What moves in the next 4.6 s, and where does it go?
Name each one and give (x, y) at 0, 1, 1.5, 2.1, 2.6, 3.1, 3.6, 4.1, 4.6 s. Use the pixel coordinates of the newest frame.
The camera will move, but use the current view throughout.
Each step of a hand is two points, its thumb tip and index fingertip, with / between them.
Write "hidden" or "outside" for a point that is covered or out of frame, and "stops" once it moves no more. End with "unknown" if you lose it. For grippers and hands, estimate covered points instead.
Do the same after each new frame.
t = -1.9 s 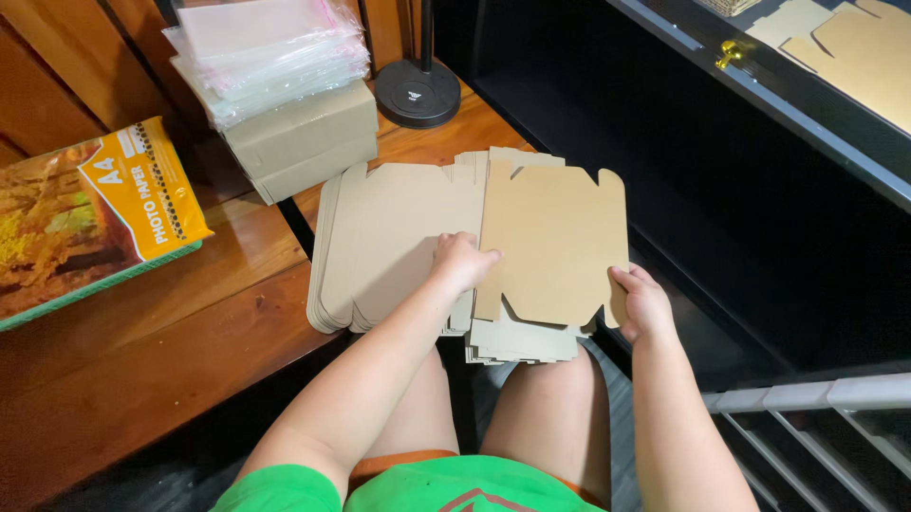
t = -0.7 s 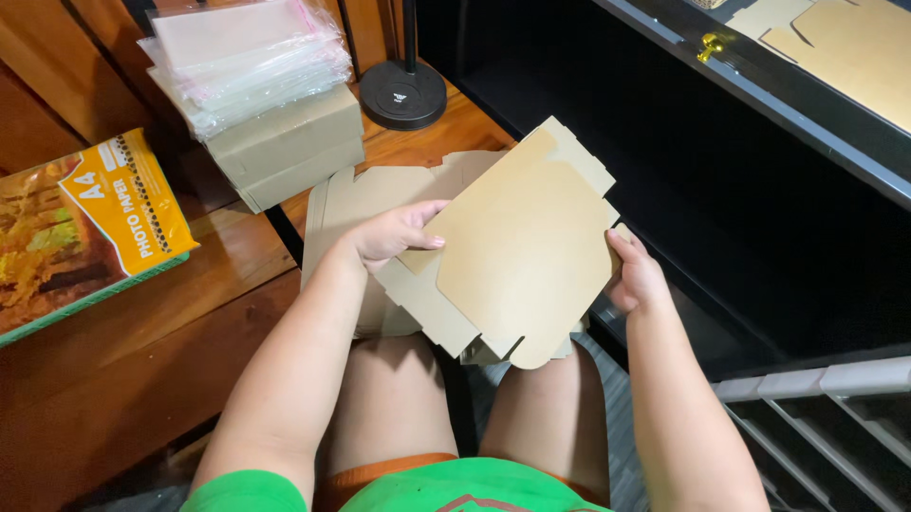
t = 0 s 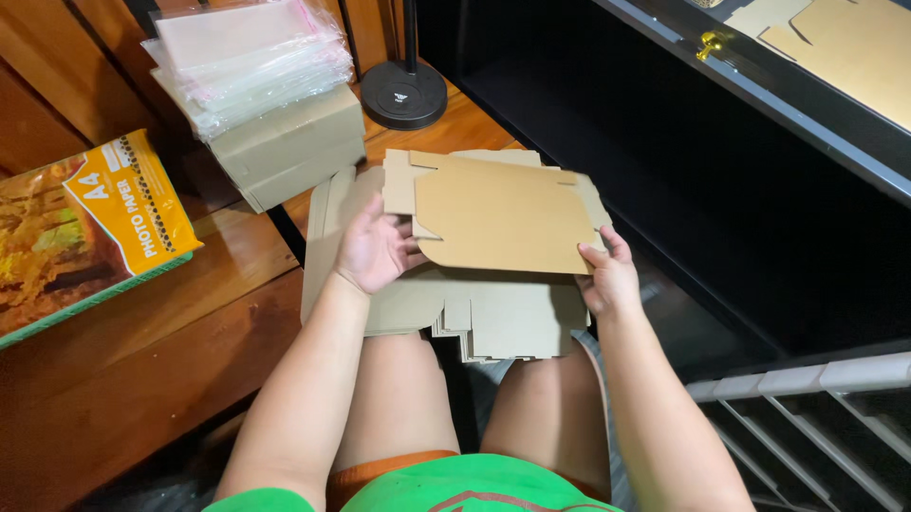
brown die-cut cardboard box blank: (498, 212) (506, 213) (705, 129) outside outside outside outside stops
left hand: (375, 194)/(418, 207) (386, 219)/(382, 201) (547, 161)/(540, 83) (870, 88)/(901, 4) (847, 96)/(857, 15) (832, 37)/outside (816, 68)/(827, 38) (812, 73)/(815, 56) (794, 60)/(810, 51)
right hand: (580, 245)/(603, 229) (595, 258)/(603, 234) (813, 223)/(846, 189) outside outside outside outside outside outside

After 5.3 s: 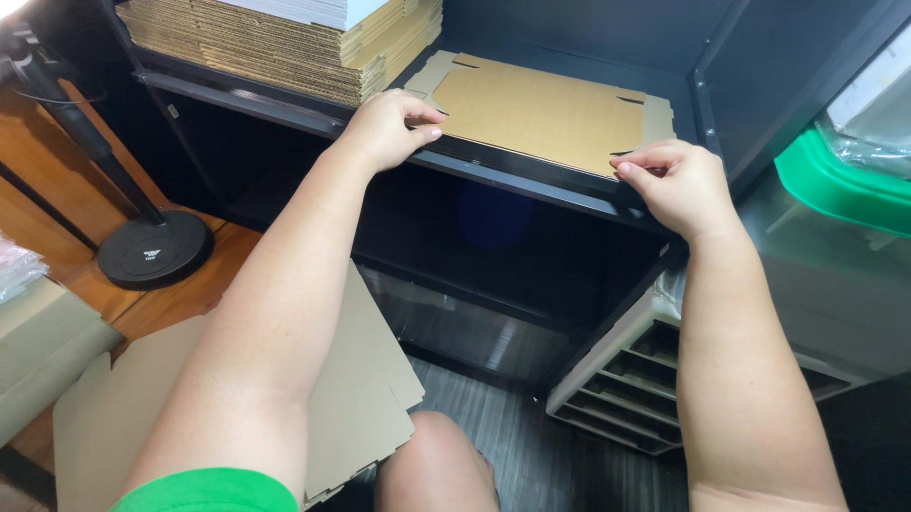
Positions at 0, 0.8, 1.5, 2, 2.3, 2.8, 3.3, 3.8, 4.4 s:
brown die-cut cardboard box blank: (541, 112) (538, 110) (539, 111) (541, 112) (540, 110) (541, 111) (185, 216) stops
left hand: (438, 131)/(443, 119) (439, 132)/(441, 121) (431, 131)/(443, 118) (440, 131)/(444, 129) (441, 128)/(444, 129) (441, 129)/(444, 129) (380, 176)/(371, 146) (180, 409)/(161, 398) (138, 481)/(92, 473)
right hand: (619, 166)/(615, 167) (603, 176)/(611, 169) (603, 178)/(612, 169) (607, 175)/(613, 174) (604, 175)/(614, 175) (605, 178)/(617, 179) (631, 147)/(641, 136) (397, 293)/(395, 289) (298, 396)/(302, 365)

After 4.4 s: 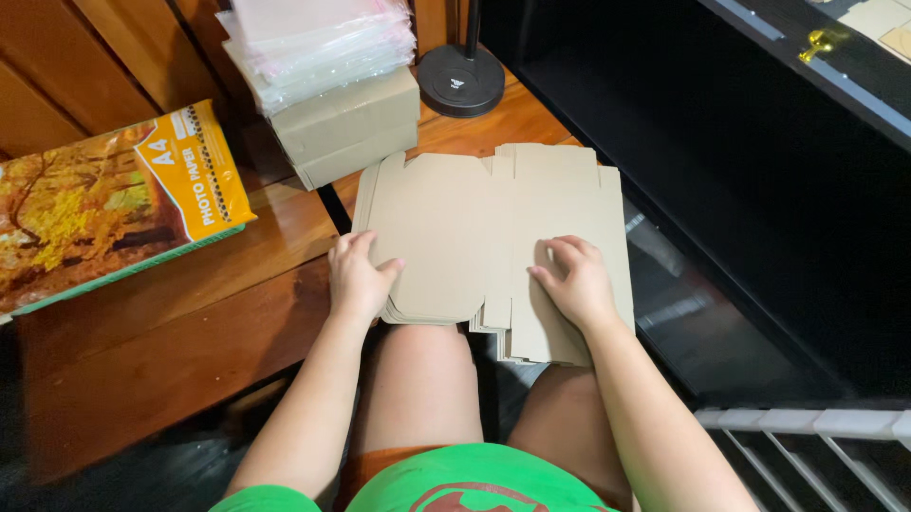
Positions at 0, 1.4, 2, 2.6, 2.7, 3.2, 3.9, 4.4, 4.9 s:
brown die-cut cardboard box blank: (491, 245) (500, 245) (503, 243) (547, 242) (566, 234) (578, 249) (571, 240) (540, 150) (527, 148)
left hand: (399, 261)/(373, 237) (369, 225)/(362, 223) (380, 197)/(388, 209) (528, 260)/(516, 217) (533, 266)/(531, 233) (520, 278)/(522, 257) (533, 230)/(521, 207) (538, 182)/(507, 154) (483, 168)/(465, 160)
right hand: (533, 268)/(546, 244) (630, 271)/(645, 257) (637, 258)/(642, 245) (630, 264)/(633, 264) (632, 265)/(632, 264) (629, 298)/(629, 278) (628, 293)/(629, 269) (682, 270)/(630, 254) (612, 255)/(629, 247)

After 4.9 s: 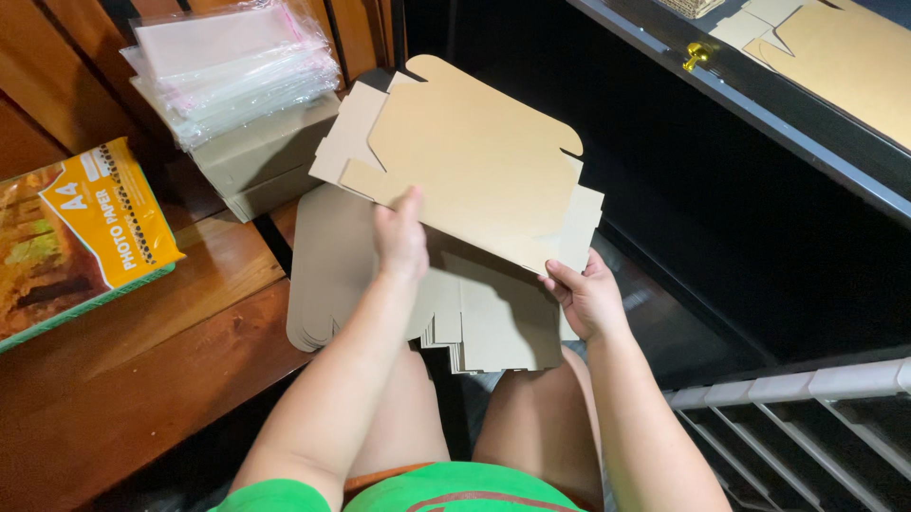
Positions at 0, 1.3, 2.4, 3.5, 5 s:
brown die-cut cardboard box blank: (463, 164) outside outside outside (738, 50)
left hand: (415, 187)/(398, 180) (692, 85)/outside (762, 41)/(776, 15) (752, 52)/(750, 40) (357, 269)/(335, 253)
right hand: (546, 260)/(561, 250) outside outside outside (564, 276)/(568, 260)

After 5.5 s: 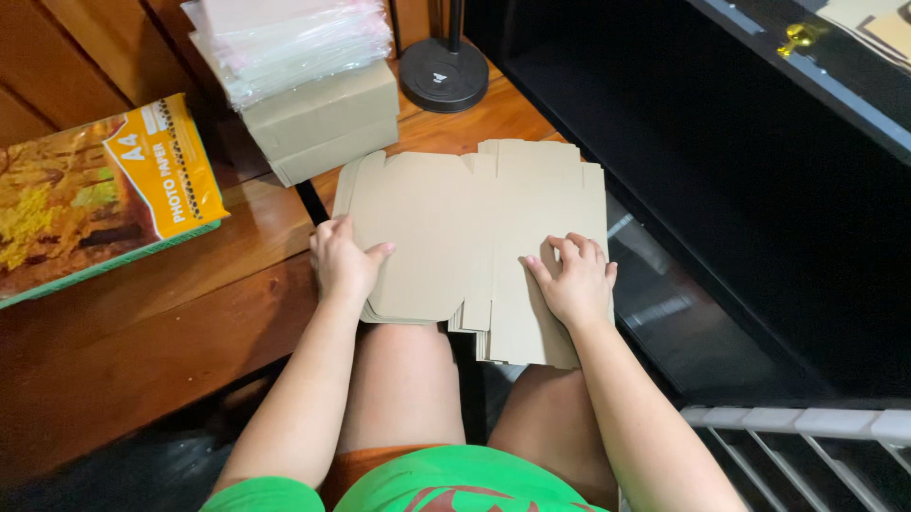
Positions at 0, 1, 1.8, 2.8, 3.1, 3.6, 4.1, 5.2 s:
brown die-cut cardboard box blank: (477, 245) (473, 248) (476, 249) (478, 247) (482, 243) (522, 255) (577, 252) (539, 202)
left hand: (387, 248)/(351, 220) (385, 248)/(343, 214) (387, 248)/(344, 215) (373, 219)/(348, 204) (374, 178)/(367, 168) (505, 213)/(512, 206) (509, 271)/(510, 247) (472, 206)/(462, 202)
right hand: (529, 257)/(549, 242) (587, 261)/(619, 244) (596, 264)/(613, 259) (609, 252)/(617, 253) (611, 252)/(618, 251) (627, 243)/(630, 255) (708, 243)/(637, 244) (541, 244)/(543, 238)

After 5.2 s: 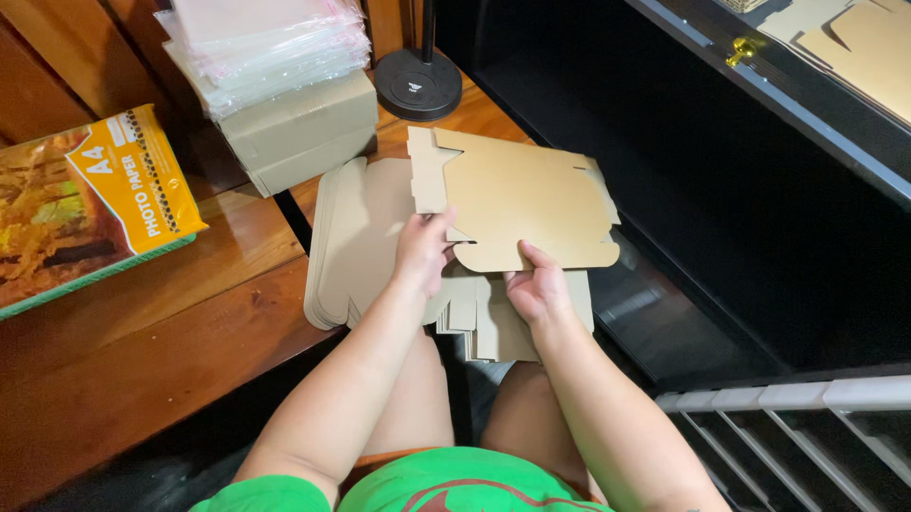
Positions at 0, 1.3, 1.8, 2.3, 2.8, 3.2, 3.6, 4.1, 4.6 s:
brown die-cut cardboard box blank: (520, 202) (476, 220) (498, 195) (670, 131) outside outside outside outside outside
left hand: (456, 208)/(445, 204) (411, 261)/(397, 223) (395, 242)/(382, 202) (510, 183)/(505, 122) (825, 88)/outside (901, 19)/outside (874, 18)/outside (848, 33)/outside (838, 42)/(845, 9)
right hand: (521, 243)/(523, 238) (548, 280)/(560, 243) (575, 269)/(596, 219) (775, 258)/(813, 199) outside outside outside outside outside

